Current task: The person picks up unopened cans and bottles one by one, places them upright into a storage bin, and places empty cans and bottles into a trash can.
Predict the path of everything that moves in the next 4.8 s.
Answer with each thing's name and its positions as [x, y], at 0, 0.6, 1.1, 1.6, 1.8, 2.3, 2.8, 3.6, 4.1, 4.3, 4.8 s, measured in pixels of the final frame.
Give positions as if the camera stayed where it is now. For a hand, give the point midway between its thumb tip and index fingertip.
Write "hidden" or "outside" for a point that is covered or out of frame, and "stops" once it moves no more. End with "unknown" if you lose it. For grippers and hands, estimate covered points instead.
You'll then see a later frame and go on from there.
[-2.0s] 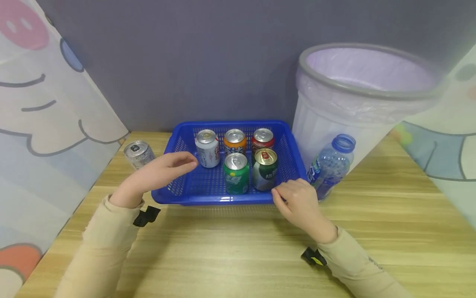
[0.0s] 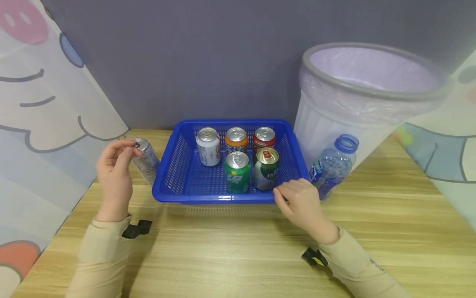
tall silver can: [147, 161] [147, 161] [147, 161] [144, 160] [144, 160] [144, 160] [144, 160] [144, 160] [141, 159] [140, 159] [134, 156]
left hand: [126, 144] [114, 142] [127, 145] [133, 148] [138, 150] [141, 152] [143, 153] [143, 154] [142, 153] [139, 151] [132, 146]

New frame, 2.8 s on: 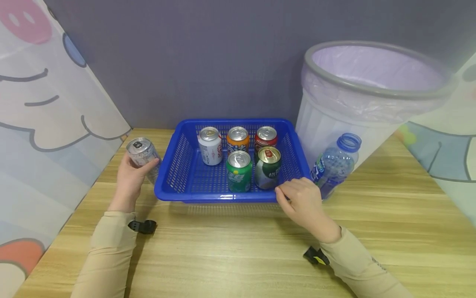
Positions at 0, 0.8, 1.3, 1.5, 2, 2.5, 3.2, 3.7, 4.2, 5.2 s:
tall silver can: [146, 159] [146, 159] [143, 158] [142, 158] [136, 155] [131, 152] [124, 148] [133, 149] [138, 150] [170, 161]
left hand: [145, 152] [145, 153] [144, 152] [142, 150] [134, 146] [128, 142] [116, 137] [125, 138] [131, 139] [166, 151]

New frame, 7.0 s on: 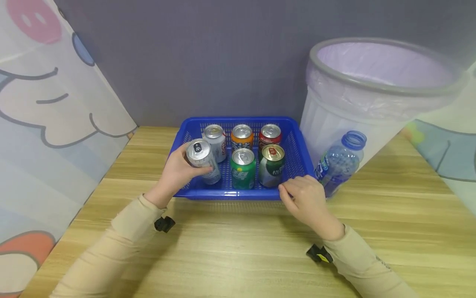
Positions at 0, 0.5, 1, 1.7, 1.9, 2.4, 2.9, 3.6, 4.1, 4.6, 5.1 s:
left hand: [203, 158] [205, 161] [206, 155] [195, 145] [193, 143] [187, 142] [187, 148] [191, 151] stops
right hand: [287, 195] [286, 194] [287, 194] [287, 195] [287, 195] [287, 195] [286, 194] [295, 182] [360, 120] [383, 94] [394, 84]

